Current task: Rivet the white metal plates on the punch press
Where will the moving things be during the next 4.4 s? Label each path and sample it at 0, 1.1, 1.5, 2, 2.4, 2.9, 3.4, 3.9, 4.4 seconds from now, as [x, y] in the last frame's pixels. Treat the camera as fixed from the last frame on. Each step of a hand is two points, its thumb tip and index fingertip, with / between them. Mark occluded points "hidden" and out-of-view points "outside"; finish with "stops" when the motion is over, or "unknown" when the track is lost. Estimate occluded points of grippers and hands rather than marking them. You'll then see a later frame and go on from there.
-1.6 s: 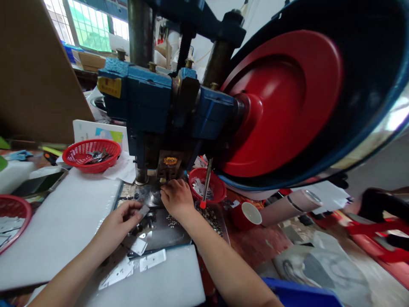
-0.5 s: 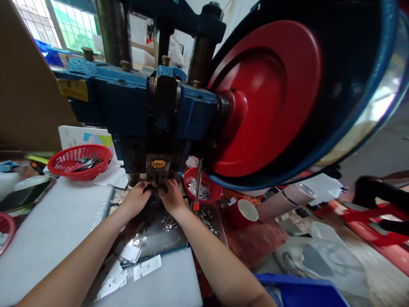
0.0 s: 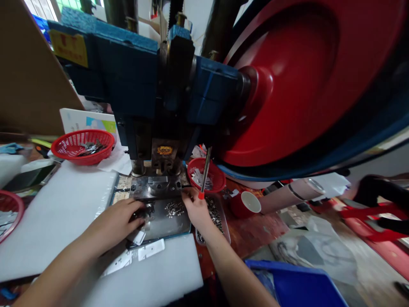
white metal plate: [157, 180] [157, 180] [157, 180] [157, 180] [157, 180] [157, 180] [157, 180] [157, 180] [191, 171]
left hand: [142, 217]/[146, 211] [144, 203]/[146, 198] [143, 199]/[146, 195] [142, 188]/[143, 186] [153, 175]/[154, 174] [152, 176]/[154, 174] [137, 175]/[137, 171] [128, 225]/[134, 221] [143, 219]/[142, 221]
right hand: [185, 193]/[181, 191] [178, 195]/[175, 195] [172, 181]/[169, 182] [157, 187]/[156, 182] [163, 184]/[159, 179] [158, 188]/[158, 182] unknown

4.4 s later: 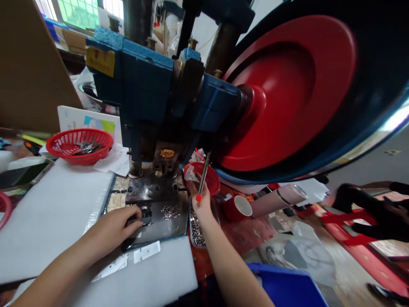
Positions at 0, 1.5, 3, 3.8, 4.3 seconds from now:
white metal plate: hidden [145, 202] [158, 181] stops
left hand: [140, 221]/[139, 223] [142, 202]/[141, 197] [146, 212]/[147, 208] [149, 207]/[149, 205] [143, 193]/[142, 191]
right hand: [186, 181]/[183, 178] [159, 184]/[156, 182] [177, 197]/[172, 196] [169, 187]/[166, 188] [156, 186]/[154, 184]

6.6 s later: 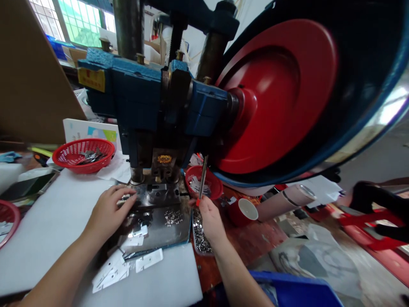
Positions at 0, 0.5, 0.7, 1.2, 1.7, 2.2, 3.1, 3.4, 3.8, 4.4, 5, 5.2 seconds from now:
white metal plate: hidden hidden hidden hidden hidden hidden hidden hidden hidden [133, 235] [151, 204] [156, 194]
left hand: [135, 196]/[135, 193] [128, 238]/[131, 232] [130, 239]/[132, 238] [137, 236]/[138, 234] [139, 230]/[141, 224] [137, 236]/[141, 234] [128, 221]/[134, 220] [129, 219]/[134, 218] [128, 210]/[133, 210] [125, 202]/[129, 199] [151, 214]/[155, 215] [153, 193]/[155, 194]
right hand: [199, 198]/[190, 201] [177, 185]/[175, 184] [164, 182]/[164, 183] [170, 213]/[167, 212] [164, 217]/[162, 216] [163, 193]/[160, 194] [142, 244]/[146, 235] [141, 244]/[146, 237] [138, 245]/[144, 234] [146, 231]/[149, 235] [156, 211]/[153, 203] [162, 192]/[160, 190]

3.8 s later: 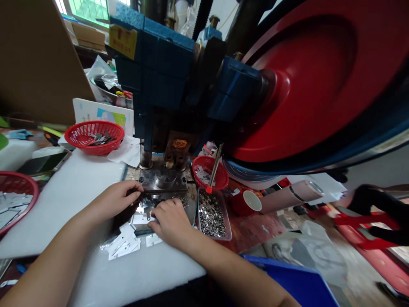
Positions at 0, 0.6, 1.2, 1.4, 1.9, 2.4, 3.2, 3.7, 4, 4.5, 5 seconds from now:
white metal plate: hidden [145, 214] [163, 187] [169, 178] hidden hidden [169, 171] stops
left hand: [139, 192]/[143, 192] [137, 184]/[139, 182] [162, 197]/[165, 198] [164, 178]/[165, 178] [164, 169]/[167, 167] [161, 169]/[162, 165] [161, 203]/[164, 200] [159, 190]/[161, 187] [155, 183]/[155, 182] [158, 166]/[157, 165] [163, 168]/[162, 167]
right hand: [148, 224]/[153, 215] [156, 212]/[158, 216] [167, 194]/[163, 186] [172, 178]/[170, 176] [171, 172]/[170, 167] [173, 171]/[171, 166] [180, 190]/[177, 187] [179, 182]/[176, 183] [168, 171]/[166, 170] [164, 180]/[164, 174] [172, 175]/[168, 170]

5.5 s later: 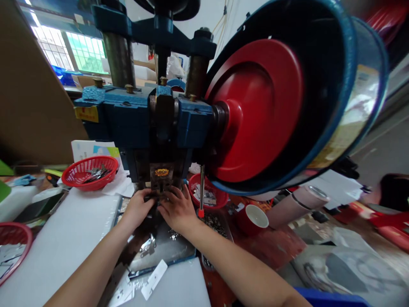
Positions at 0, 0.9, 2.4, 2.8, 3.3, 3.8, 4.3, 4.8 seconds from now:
white metal plate: [155, 201] [155, 201] [155, 201] [155, 201] [155, 201] [190, 194] hidden hidden
left hand: [153, 197]/[156, 193] [156, 198]/[161, 194] [146, 214]/[150, 207] [147, 215]/[150, 205] [119, 276]/[120, 259] [130, 262]/[131, 264] [148, 218]/[155, 206] [145, 215]/[145, 206]
right hand: [158, 206]/[157, 201] [160, 203]/[158, 203] [203, 208]/[190, 209] [203, 208]/[191, 209] [184, 200]/[179, 199] [193, 192]/[189, 191] [171, 224]/[169, 225] [162, 200]/[159, 201]

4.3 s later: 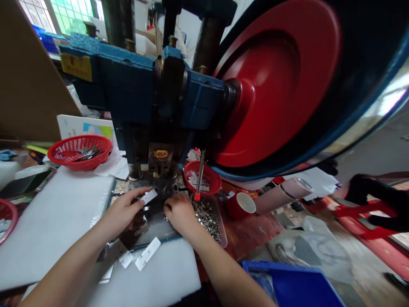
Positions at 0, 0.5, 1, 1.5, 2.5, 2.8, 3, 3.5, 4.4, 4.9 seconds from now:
white metal plate: [149, 196] [148, 195] [157, 183] [156, 183] [154, 183] [154, 183] [154, 183] [154, 183] hidden hidden
left hand: [145, 198]/[152, 188] [142, 196]/[141, 188] [152, 180]/[154, 178] [153, 178]/[156, 175] [150, 216]/[150, 211] [149, 217]/[149, 213] [149, 216]/[151, 209] [147, 202]/[150, 201] [151, 178]/[151, 177] [150, 179]/[151, 177]
right hand: [166, 206]/[164, 207] [159, 183]/[155, 183] [162, 181]/[160, 179] [160, 181]/[156, 173] [172, 198]/[169, 196] [173, 198]/[170, 193] [173, 199]/[170, 195] [163, 181]/[160, 182] [161, 186]/[156, 181] [156, 189]/[154, 184]

